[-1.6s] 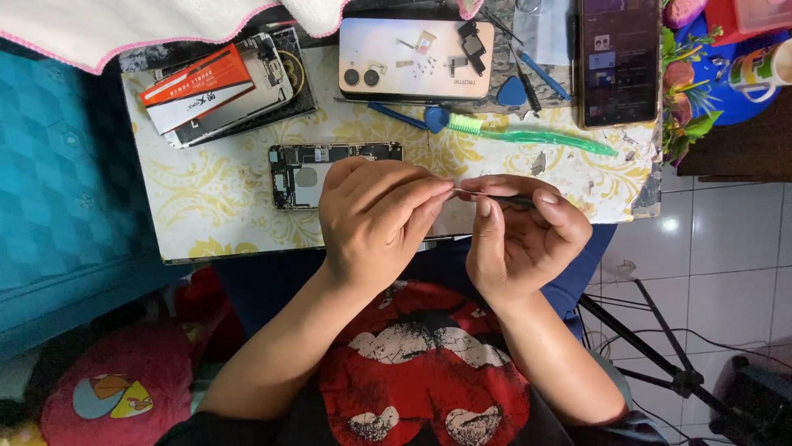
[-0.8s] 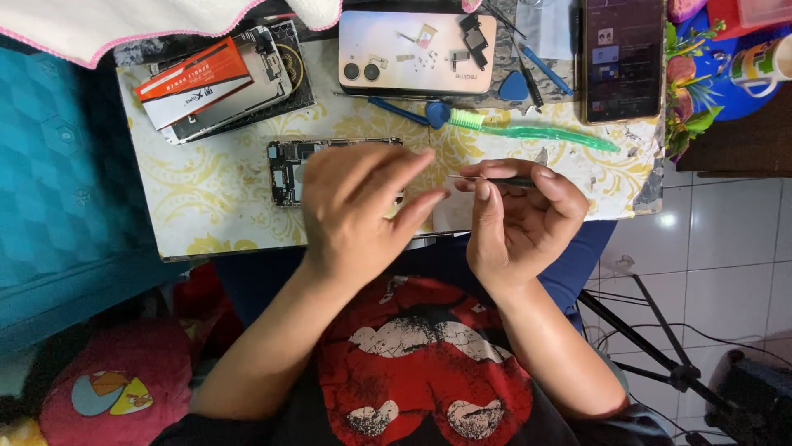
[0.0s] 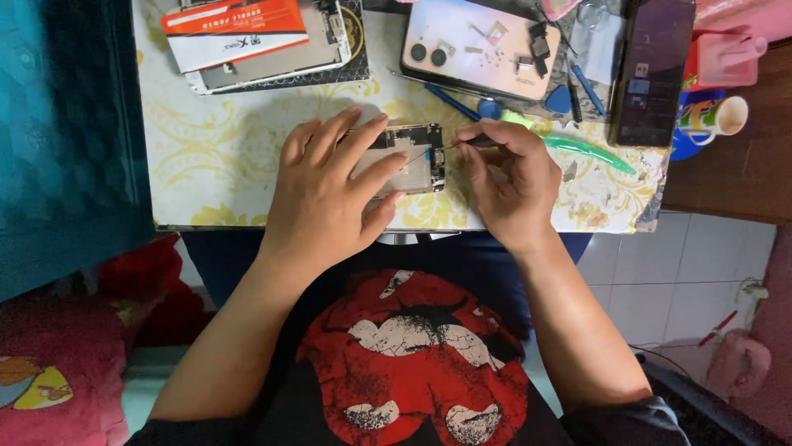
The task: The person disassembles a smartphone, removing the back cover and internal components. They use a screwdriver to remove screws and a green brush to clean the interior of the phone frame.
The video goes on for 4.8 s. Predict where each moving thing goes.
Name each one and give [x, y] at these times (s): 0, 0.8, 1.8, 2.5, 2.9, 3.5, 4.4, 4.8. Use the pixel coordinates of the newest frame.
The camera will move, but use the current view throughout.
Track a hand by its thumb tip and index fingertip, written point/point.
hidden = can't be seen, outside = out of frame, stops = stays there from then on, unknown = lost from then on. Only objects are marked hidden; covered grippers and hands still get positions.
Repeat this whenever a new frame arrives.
opened smartphone frame: [386, 159] [374, 159] [370, 161] [365, 163] [360, 166] [357, 167] [364, 171] [405, 164]
small black-handled screwdriver: [483, 142] [471, 143] [459, 149] [448, 149] [458, 145] [454, 147] [451, 147] [543, 107]
left hand: [397, 187]/[398, 157] [392, 187]/[394, 166] [392, 187]/[391, 168] [392, 189]/[392, 170] [396, 190]/[394, 169] [396, 194]/[392, 170] [396, 195]/[393, 172] [401, 188]/[411, 112]
right hand: [469, 151]/[489, 129] [462, 150]/[477, 132] [468, 154]/[460, 139] [450, 142]/[483, 142] [467, 150]/[484, 151] [480, 152]/[491, 142] [469, 140]/[489, 142] [513, 98]/[516, 90]

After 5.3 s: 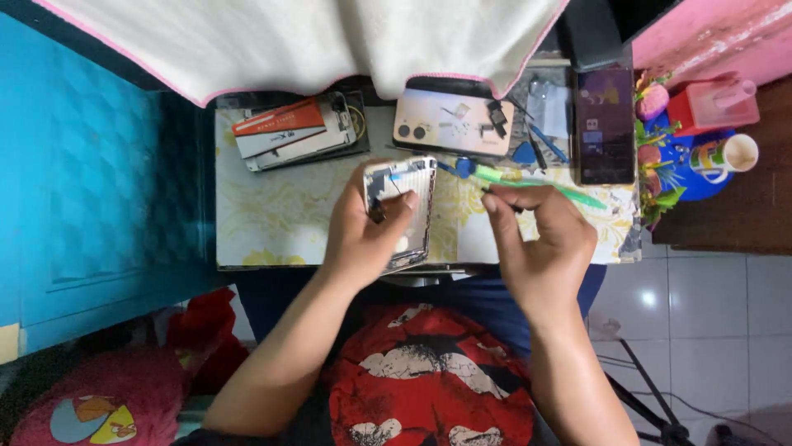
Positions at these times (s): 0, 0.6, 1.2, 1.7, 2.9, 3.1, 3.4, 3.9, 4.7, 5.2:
opened smartphone frame: [403, 216] [393, 208] [388, 212] [383, 213] [375, 216] [374, 218] [374, 221] [378, 226] [374, 231] [379, 226]
small black-handled screwdriver: [510, 202] [437, 212] [435, 225] [429, 222] [413, 211] [410, 213] [416, 218] [433, 218] [411, 221] [405, 212]
left hand: [406, 201]/[393, 169] [401, 205]/[404, 153] [406, 218]/[409, 163] [400, 212]/[402, 163] [390, 211]/[395, 176] [388, 212]/[393, 177] [387, 216]/[392, 181] [391, 219]/[398, 185] stops
right hand: [492, 197]/[498, 194] [448, 221]/[449, 217] [444, 232]/[448, 232] [441, 229]/[439, 229] [421, 222]/[424, 214] [414, 227]/[422, 216] [405, 230]/[421, 213] [425, 221]/[432, 211] [425, 224]/[439, 228] [418, 216]/[414, 213]

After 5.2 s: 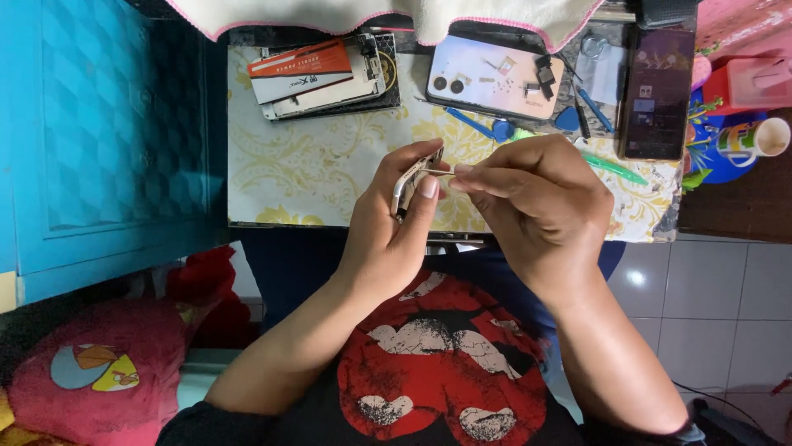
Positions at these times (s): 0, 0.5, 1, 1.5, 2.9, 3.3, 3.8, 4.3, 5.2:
opened smartphone frame: [412, 188] [422, 206] [380, 174] [383, 169] [378, 156] [378, 156] [378, 156] [435, 169] [439, 180]
small black-handled screwdriver: [452, 173] [469, 166] [564, 168] [552, 158] [541, 174] [560, 162] [566, 161] [568, 166] [572, 158]
left hand: [433, 185]/[438, 148] [438, 180]/[443, 141] [381, 137]/[382, 101] [389, 141]/[377, 111] [413, 276]/[417, 274] [433, 315]/[422, 310] [437, 221]/[441, 180] [445, 194]/[449, 144] [497, 112]/[500, 73]
right hand: [465, 179]/[462, 175] [469, 168]/[478, 162] [534, 156]/[545, 156] [550, 167]/[545, 166] [529, 173]/[529, 165] [548, 172]/[587, 146] [545, 168]/[587, 152] [552, 179]/[588, 157] [556, 171]/[592, 152]

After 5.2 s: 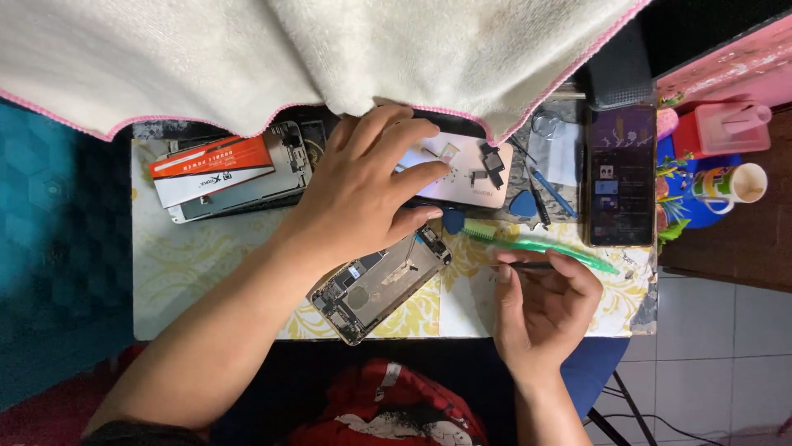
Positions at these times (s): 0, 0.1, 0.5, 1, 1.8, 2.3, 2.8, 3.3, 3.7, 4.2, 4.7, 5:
opened smartphone frame: [380, 279] [380, 279] [380, 279] [380, 279] [380, 279] [380, 279] [380, 279] [380, 279] [380, 279] [395, 274] stops
small black-handled screwdriver: [527, 264] [526, 263] [528, 264] [561, 243] [521, 238] [519, 235] [518, 235] [523, 233] [481, 226] [461, 223] stops
left hand: [440, 209]/[437, 170] [439, 209]/[439, 170] [436, 201]/[438, 177] [441, 170]/[432, 171] [458, 221]/[457, 212] [460, 223]/[458, 215] [456, 222]/[459, 214] [466, 233]/[463, 203] [406, 211]/[397, 215] [386, 307]/[388, 244] [387, 312]/[396, 246] [386, 314]/[399, 243]
right hand: [511, 276]/[549, 260] [511, 276]/[549, 260] [510, 274]/[548, 260] [543, 247]/[593, 232] [515, 240]/[571, 237] [503, 236]/[559, 241] [504, 233]/[559, 238] [511, 232]/[568, 237] [470, 235]/[504, 216] [447, 223]/[441, 217] [445, 224]/[444, 216] [448, 227]/[453, 214]

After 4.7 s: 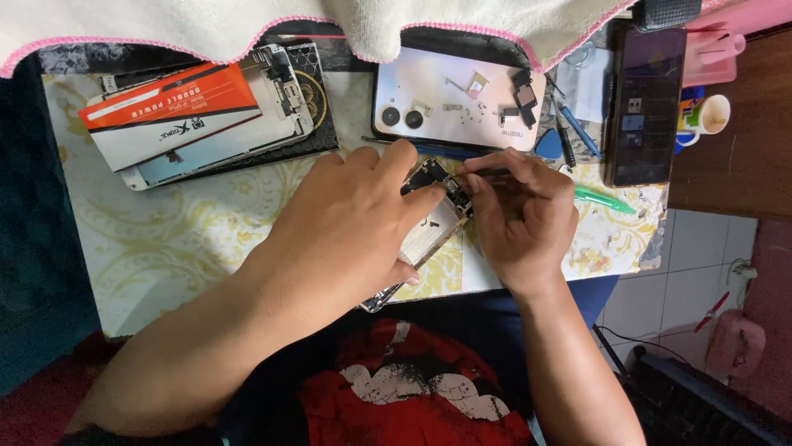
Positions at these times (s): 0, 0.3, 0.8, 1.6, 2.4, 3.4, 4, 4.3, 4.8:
opened smartphone frame: [415, 234] [414, 234] [416, 235] [415, 242] [417, 242] [461, 215] [473, 291] [477, 298] [438, 253]
small black-handled screwdriver: [490, 172] [487, 173] [482, 174] [452, 181] [455, 182] [530, 197] [567, 169] [564, 174] [549, 199]
left hand: [410, 276]/[417, 204] [409, 278]/[421, 199] [409, 278]/[416, 204] [408, 282]/[431, 196] [408, 281]/[432, 195] [502, 255]/[510, 149] [485, 269]/[496, 157] [486, 286]/[495, 170] [473, 206]/[531, 157]
right hand: [473, 176]/[472, 166] [474, 178]/[480, 163] [474, 182]/[505, 164] [476, 174]/[515, 185] [502, 182]/[508, 191] [510, 207]/[543, 230] [504, 191]/[531, 210] [503, 196]/[532, 213] [491, 187]/[530, 217]

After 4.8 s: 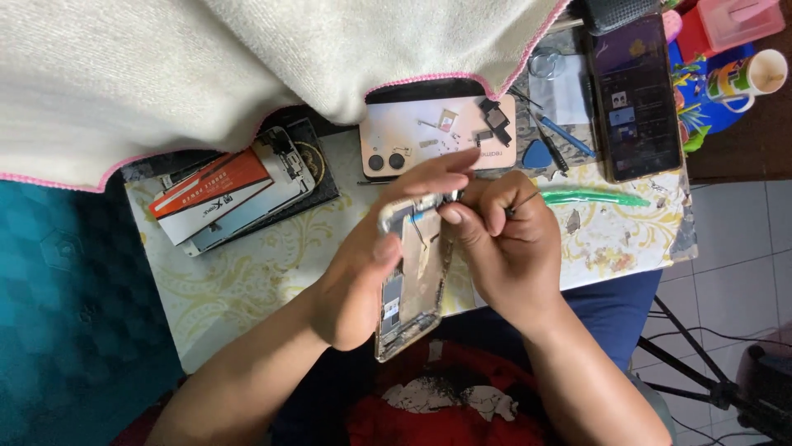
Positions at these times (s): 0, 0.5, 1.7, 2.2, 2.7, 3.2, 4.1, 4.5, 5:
opened smartphone frame: [413, 275] [390, 259] [360, 241] [360, 241] [365, 236] [366, 239] [365, 232] stops
small black-handled screwdriver: [509, 212] [445, 189] [426, 168] [425, 169] [423, 164] [451, 173] [418, 149] [412, 146] [424, 156]
left hand: [393, 239]/[460, 184] [378, 227]/[423, 176] [341, 195]/[390, 154] [342, 198]/[391, 159] [359, 192]/[403, 155] [367, 189]/[408, 155] [366, 180]/[408, 141] [366, 177]/[406, 136] [373, 176]/[407, 132]
right hand: [454, 210]/[494, 231] [463, 196]/[449, 180] [447, 183]/[441, 165] [439, 183]/[435, 168] [447, 175]/[421, 158] [430, 189]/[458, 166] [452, 166]/[429, 158] [444, 156]/[423, 148] [424, 180]/[433, 161]

